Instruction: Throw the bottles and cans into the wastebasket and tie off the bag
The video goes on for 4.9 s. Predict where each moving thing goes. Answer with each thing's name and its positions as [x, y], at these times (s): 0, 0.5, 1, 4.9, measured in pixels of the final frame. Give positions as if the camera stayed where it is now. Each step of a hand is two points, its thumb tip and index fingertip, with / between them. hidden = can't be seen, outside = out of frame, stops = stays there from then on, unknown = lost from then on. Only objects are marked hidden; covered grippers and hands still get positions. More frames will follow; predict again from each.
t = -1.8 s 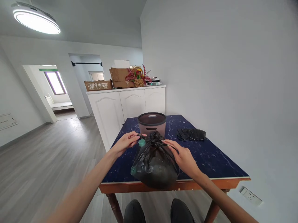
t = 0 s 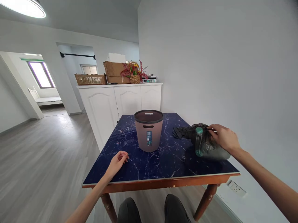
black plastic trash bag: [210, 144] [203, 147] [198, 147] [199, 148]
black plastic trash bag: [183, 133] [183, 133] [183, 133] [164, 219]
left hand: [129, 153]/[128, 155] [130, 156]/[130, 157] [130, 154]/[130, 156] [124, 169]/[121, 167]
right hand: [209, 131]/[207, 130] [193, 137]/[192, 137] [190, 134]/[187, 133] unknown

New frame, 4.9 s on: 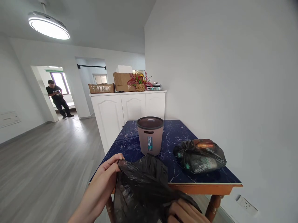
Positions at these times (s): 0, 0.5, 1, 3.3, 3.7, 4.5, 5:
black plastic trash bag: [144, 189] [150, 189] [158, 185] [158, 120] [152, 125] [149, 129] [149, 128]
left hand: [125, 165]/[123, 164] [147, 171]/[146, 169] [118, 166]/[135, 185] [136, 110]/[136, 117] [135, 113]/[136, 120] [136, 127]/[135, 126] [135, 131]/[135, 129]

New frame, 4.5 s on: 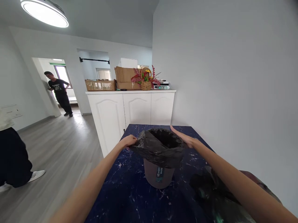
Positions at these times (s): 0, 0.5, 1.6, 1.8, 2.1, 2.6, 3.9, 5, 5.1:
black plastic trash bag: [159, 147] [161, 149] [168, 147] [184, 141] [202, 142] [208, 140] stops
pink plastic wastebasket: [159, 170] [159, 170] [169, 167] [183, 158] [199, 157] [201, 155] stops
left hand: [141, 141]/[139, 138] [141, 158]/[140, 151] [125, 191]/[126, 182] [125, 191]/[126, 182] [126, 189]/[126, 180] [127, 192]/[129, 179] [127, 196]/[128, 182] stops
right hand: [172, 127]/[164, 136] [180, 165]/[181, 141] [172, 146]/[175, 144] [187, 139]/[189, 136] [202, 136]/[203, 132] [181, 209]/[177, 204] [191, 216]/[187, 214] [194, 210]/[189, 210] [193, 210]/[188, 211]

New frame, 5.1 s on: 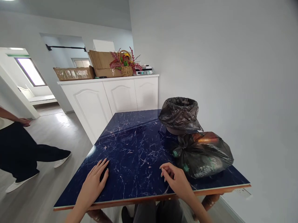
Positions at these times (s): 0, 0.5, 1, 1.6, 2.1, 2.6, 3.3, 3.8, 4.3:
black plastic trash bag: [203, 155] [203, 155] [203, 155] [193, 158] [164, 174] [163, 178] [157, 176] [148, 176] [158, 172]
left hand: [109, 171]/[109, 161] [109, 172]/[110, 161] [109, 171]/[109, 161] [109, 171]/[109, 161] [141, 176]/[138, 176] [139, 177]/[136, 179] [133, 171]/[130, 175] [113, 165]/[114, 174] [100, 176]/[103, 186]
right hand: [162, 169]/[160, 171] [161, 170]/[159, 172] [193, 147]/[181, 141] [173, 148]/[172, 148] [140, 170]/[143, 166] [152, 169]/[148, 165] [160, 156]/[153, 149] [160, 156]/[157, 149] [145, 194]/[152, 199]

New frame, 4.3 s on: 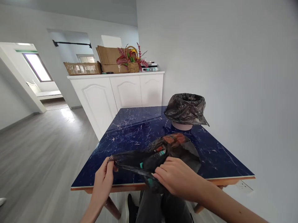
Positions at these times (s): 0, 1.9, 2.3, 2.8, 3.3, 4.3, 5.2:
black plastic trash bag: [165, 159] [160, 157] [159, 156] stops
clear water bottle with teal cap: [152, 162] hidden [109, 127] [111, 127] stops
clear water bottle with teal cap: hidden [153, 151] [153, 151] [153, 151] [153, 151] [111, 131] [103, 131]
right hand: [155, 176]/[161, 180] [179, 159]/[175, 148] [179, 159]/[175, 150] stops

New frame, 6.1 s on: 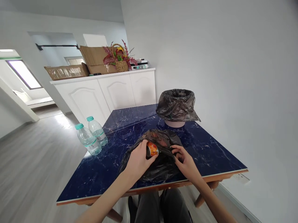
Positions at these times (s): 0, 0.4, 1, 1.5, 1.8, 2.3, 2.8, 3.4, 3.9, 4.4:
black plastic trash bag: [157, 160] [153, 161] [152, 160] [153, 160] [155, 160] [153, 157] [152, 161] [152, 161] [153, 161] [142, 179]
orange soda can: [152, 150] [86, 157] [80, 161] [81, 159] stops
orange soda can: hidden hidden hidden hidden [152, 137] [151, 142] [117, 131] [108, 141] [104, 141] [104, 141]
left hand: [156, 154]/[152, 143] [87, 154]/[80, 145] [86, 154]/[72, 149] [114, 169]/[120, 165] [148, 151]/[150, 147] [151, 147]/[147, 147] [116, 141]/[115, 127] [106, 144]/[109, 138] [136, 165]/[134, 151] [105, 155]/[105, 157]
right hand: [172, 154]/[171, 148] [172, 157]/[172, 149] [172, 157]/[171, 149] [172, 158]/[171, 150] [172, 156]/[172, 149] [173, 152]/[173, 146] [174, 154]/[173, 147] [173, 154]/[172, 147] [176, 160]/[175, 151] [173, 193]/[164, 178]

